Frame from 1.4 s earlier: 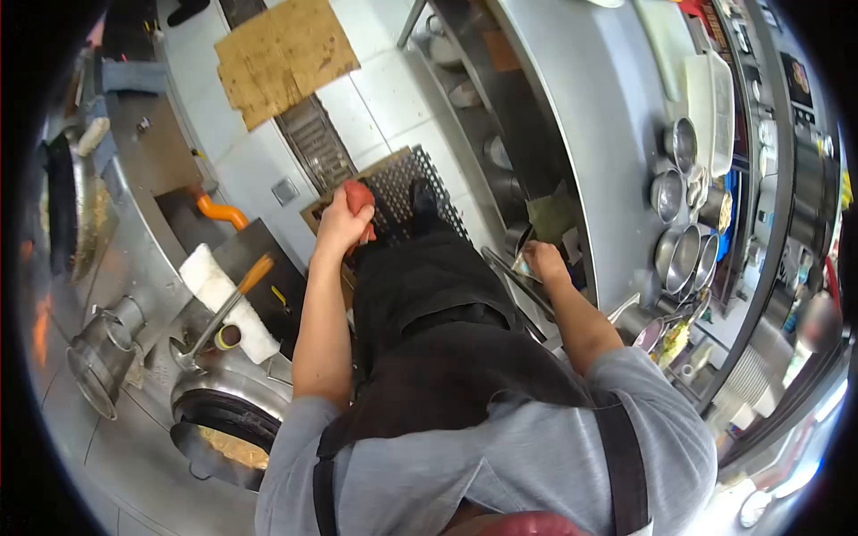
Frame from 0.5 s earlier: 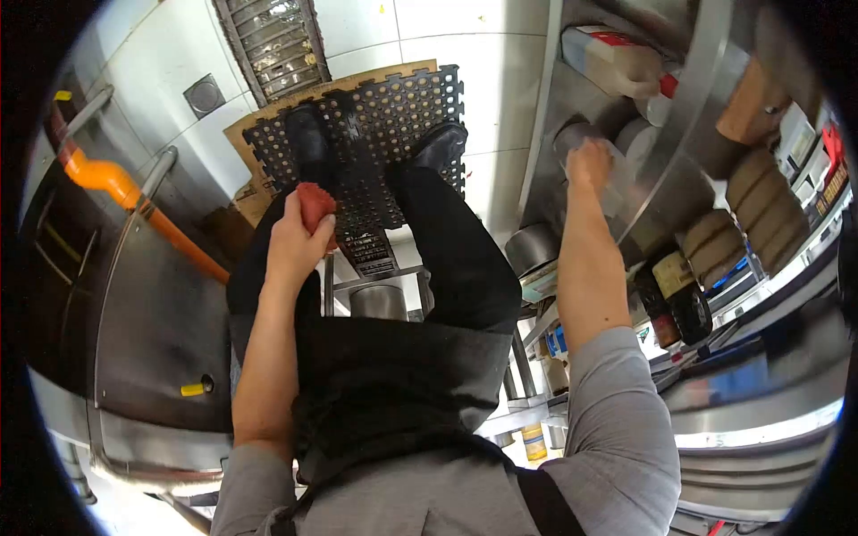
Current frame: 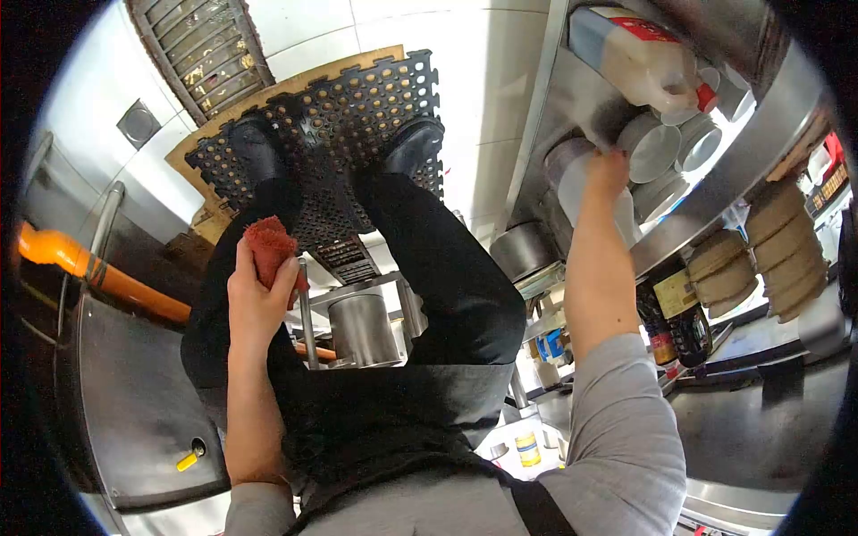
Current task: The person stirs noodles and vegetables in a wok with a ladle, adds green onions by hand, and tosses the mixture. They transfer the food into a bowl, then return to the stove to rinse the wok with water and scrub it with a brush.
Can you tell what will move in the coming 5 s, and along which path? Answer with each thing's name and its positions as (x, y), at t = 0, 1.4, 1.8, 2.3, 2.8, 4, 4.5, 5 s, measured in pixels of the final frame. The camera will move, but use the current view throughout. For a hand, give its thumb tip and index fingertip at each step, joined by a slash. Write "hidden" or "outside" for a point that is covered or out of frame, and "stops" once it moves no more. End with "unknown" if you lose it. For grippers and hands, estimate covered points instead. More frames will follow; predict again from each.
red cloth: (272, 251) (265, 238) (258, 245) (278, 259) (280, 482) outside outside (260, 535)
white bowl: hidden hidden hidden (631, 171) outside hidden hidden hidden
metal ladle with wooden handle: outside outside outside outside outside outside (161, 535) hidden
left hand: (288, 260)/(269, 236) (280, 247)/(258, 217) (275, 253)/(254, 222) (293, 268)/(266, 241) (303, 491)/(256, 469) outside outside outside
right hand: (595, 150)/(605, 152) (660, 84)/(664, 88) (668, 102)/(672, 111) (626, 171)/(637, 186) outside outside outside outside

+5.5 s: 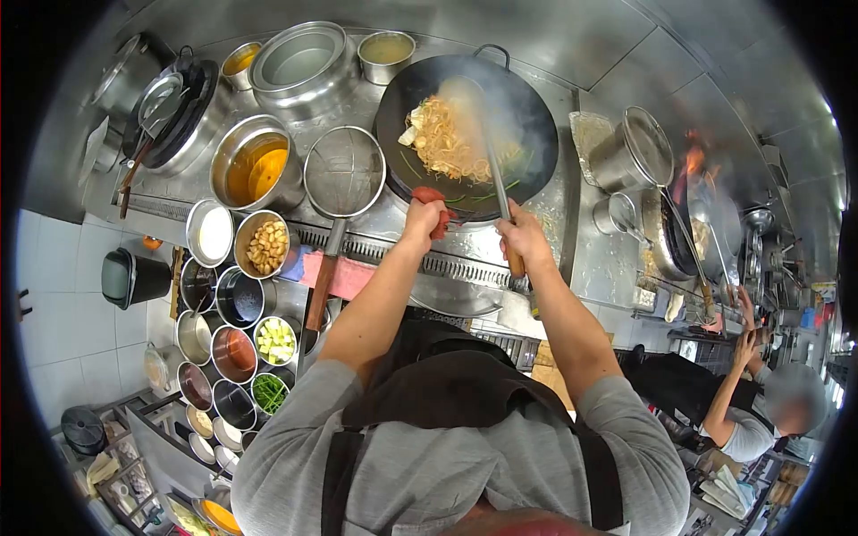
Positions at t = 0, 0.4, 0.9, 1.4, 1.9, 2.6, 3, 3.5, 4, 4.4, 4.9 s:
red cloth: (433, 209) (433, 210) (439, 238) (435, 237) (424, 210) (387, 218) (421, 205) (421, 268) (427, 253) (423, 236) (390, 239)
black wok: (465, 135) (465, 137) (460, 154) (463, 154) (462, 143) (464, 134) (465, 134) (457, 164) (462, 156) (461, 159) (451, 161)
metal ladle with wooden handle: (493, 167) (520, 212) (540, 268) (550, 264) (579, 253) (504, 212) (578, 239) (530, 222) (540, 226) (588, 236) (502, 278)
stir-fried noodles and vegetables: (456, 137) (460, 150) (464, 179) (462, 167) (461, 154) (461, 135) (465, 140) (468, 137) (470, 139) (457, 164) (451, 188)
left hand: (443, 207)/(444, 200) (444, 206)/(442, 204) (447, 236)/(443, 241) (445, 234)/(443, 222) (433, 212)/(434, 204) (379, 193)/(392, 200) (430, 206)/(434, 197) (428, 267)/(428, 257) (431, 261)/(431, 252) (432, 234)/(431, 226) (397, 251)/(398, 234)
right hand: (501, 225)/(504, 203) (567, 297)/(563, 263) (588, 348)/(589, 316) (598, 345)/(598, 314) (632, 337)/(633, 306) (567, 294)/(562, 262) (619, 323)/(621, 293) (567, 310)/(571, 281) (581, 312)/(582, 284) (587, 324)/(604, 295) (521, 333)/(513, 308)

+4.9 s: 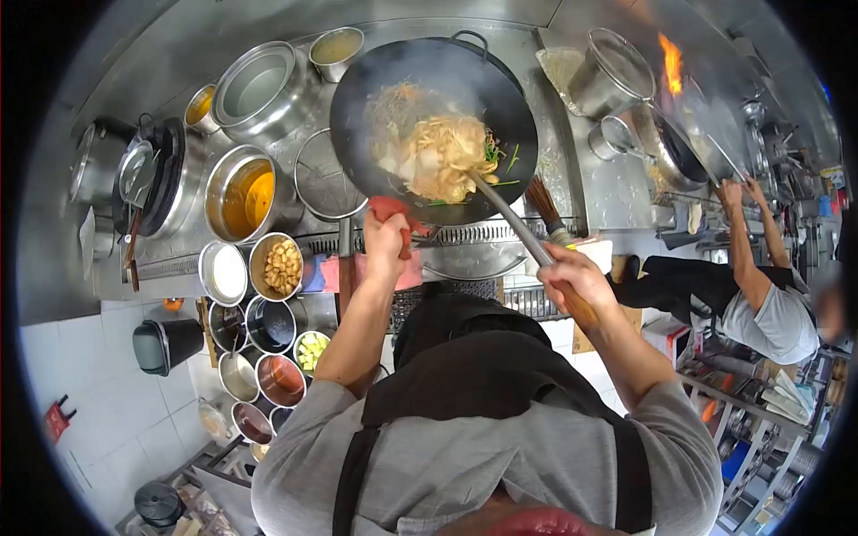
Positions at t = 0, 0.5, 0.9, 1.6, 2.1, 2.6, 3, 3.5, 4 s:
red cloth: (394, 220) (395, 270) (484, 339) (591, 387) (609, 452) (621, 458) (634, 476) (638, 480) (637, 482)
black wok: (433, 130) (492, 178) (586, 322) (626, 441) (629, 487) (633, 494) (639, 511) (636, 517) (632, 520)
metal ladle with wooden handle: (515, 225) (559, 314) (576, 436) (558, 525) outside outside outside (546, 534) (597, 521)
stir-fried noodles and vegetables: (440, 154) (501, 202) (589, 341) (618, 456) (612, 497) (612, 488) (624, 489) (614, 503) (594, 512)
left hand: (404, 229)/(400, 212) (403, 285)/(408, 258) (484, 351)/(497, 327) (584, 391)/(599, 388) (603, 456)/(615, 451) (615, 463)/(627, 456) (625, 481)/(637, 475) (631, 483)/(639, 481) (632, 484)/(641, 481)
right hand: (548, 273)/(534, 252) (575, 390)/(568, 355) (560, 475)/(564, 447) outside/(519, 535) outside outside outside outside outside

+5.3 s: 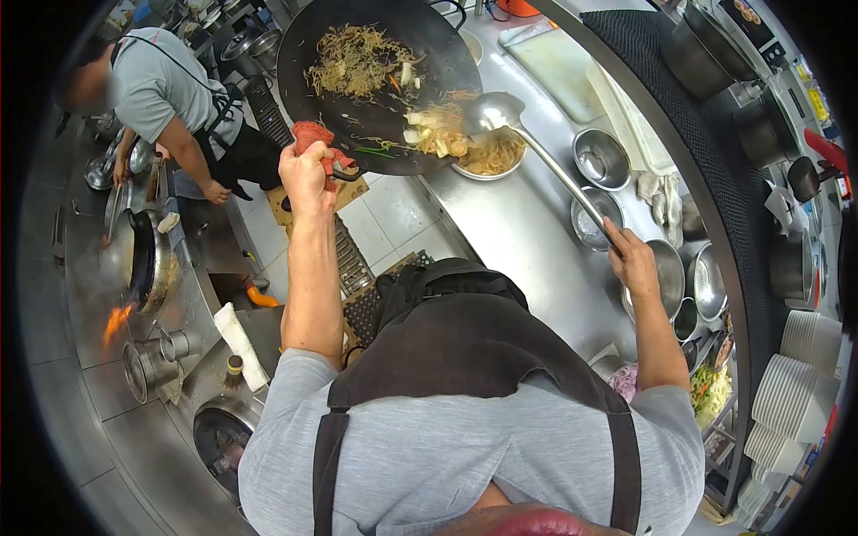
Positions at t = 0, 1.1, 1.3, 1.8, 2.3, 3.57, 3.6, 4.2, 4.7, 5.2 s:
red cloth: (316, 145) (315, 134) (312, 138) (304, 149) (301, 146) (295, 138) (295, 137) (293, 148) (288, 149) (278, 156)
black wok: (379, 78) (377, 69) (373, 68) (377, 75) (364, 76) (360, 70) (359, 70) (365, 70) (350, 80) (357, 81)
metal ladle with wooden handle: (558, 174) (565, 180) (558, 164) (503, 138) (537, 174) (555, 192) (561, 194) (440, 72) (561, 183) (481, 119)
stir-fried noodles and vegetables: (466, 139) (483, 152) stops
left hand: (326, 146)/(317, 137) (324, 134)/(310, 126) (322, 139)/(308, 129) (313, 154)/(302, 139) (308, 152)/(298, 138) (301, 143)/(292, 134) (302, 141)/(293, 132) (300, 156)/(292, 140) (295, 154)/(285, 142) (283, 161)/(275, 150)
right hand: (614, 251)/(607, 219) (620, 255)/(613, 227) (606, 248)/(602, 219) (555, 218)/(550, 190) (595, 264)/(590, 235) (607, 276)/(603, 246) (612, 278)/(608, 249) (493, 169)/(490, 133) (616, 270)/(610, 238) (545, 207)/(536, 176)

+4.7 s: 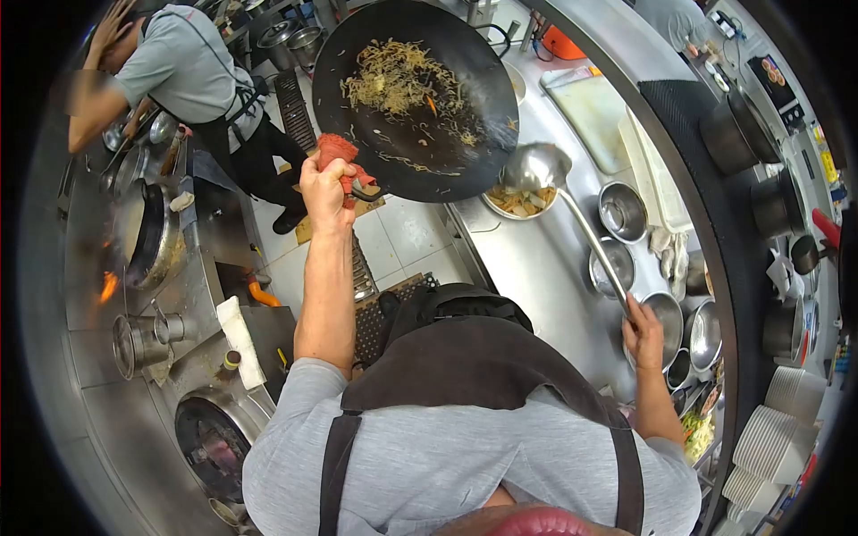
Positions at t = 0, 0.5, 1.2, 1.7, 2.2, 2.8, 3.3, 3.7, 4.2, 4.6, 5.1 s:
red cloth: (341, 158) (331, 164) (322, 165) (295, 260) (270, 397) (254, 431) (251, 437) (240, 443) (214, 442) stops
black wok: (416, 102) (424, 105) (410, 108) (378, 165) (286, 283) (233, 340) (238, 354) (237, 384) (225, 402) (236, 420) (236, 412)
metal ladle with wooden handle: (590, 234) (526, 162) (583, 226) (472, 235) (373, 293) (308, 327) (316, 356) (319, 412) (440, 431) (477, 430) (482, 421)
green onion piece: hidden hidden (486, 230) (486, 230) (486, 230) (423, 228) (342, 227) (445, 258) (518, 281) stops
left hand: (348, 166)/(337, 150) (336, 171)/(328, 157) (328, 173)/(315, 151) (296, 266)/(290, 248) (270, 399)/(262, 383) (260, 435)/(249, 425) (256, 440)/(246, 427) (245, 448)/(237, 437) (221, 449)/(210, 437) (226, 455)/(214, 445) (223, 449)/(214, 437)
right hand: (628, 319)/(628, 291) (573, 254)/(570, 225) (604, 316)/(612, 288) (517, 298)/(507, 276) (430, 291)/(437, 306) (464, 214)/(467, 213) (320, 273)/(315, 263) (424, 390)/(437, 376) (456, 485)/(465, 472) (482, 476)/(489, 467) (485, 475)/(497, 459)

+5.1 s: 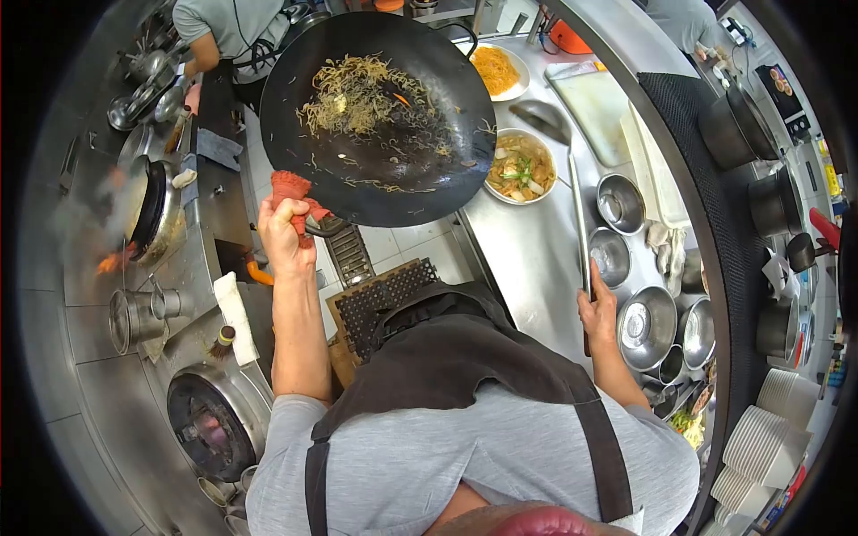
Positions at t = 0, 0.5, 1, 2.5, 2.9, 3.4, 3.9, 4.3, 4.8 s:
red cloth: (295, 196) (301, 178) (294, 175) (303, 162) (304, 187) (252, 274) (248, 336) (244, 383) (232, 466)
black wok: (378, 119) (377, 109) (376, 109) (377, 101) (393, 110) (309, 140) (259, 188) (225, 244) (180, 400)
metal ladle with wooden handle: (578, 208) (562, 191) (588, 190) (573, 193) (454, 167) (392, 191) (364, 202) (325, 232) (229, 373)
green onion piece: (564, 182) (564, 182) (564, 182) (564, 182) (564, 182) (553, 167) (547, 136) hidden hidden
left hand: (298, 201)/(289, 189) (302, 188)/(291, 176) (299, 184)/(290, 170) (306, 168)/(295, 159) (303, 193)/(303, 176) (254, 282)/(245, 258) (246, 341)/(231, 325) (241, 388)/(226, 370) (238, 460)/(233, 458)
right hand: (582, 294)/(593, 261) (582, 280)/(589, 248) (575, 281)/(587, 247) (578, 280)/(586, 246) (502, 232)/(490, 202) (565, 156)/(563, 159) (556, 132)/(557, 131) (529, 113)/(530, 92) (270, 355)/(279, 356)

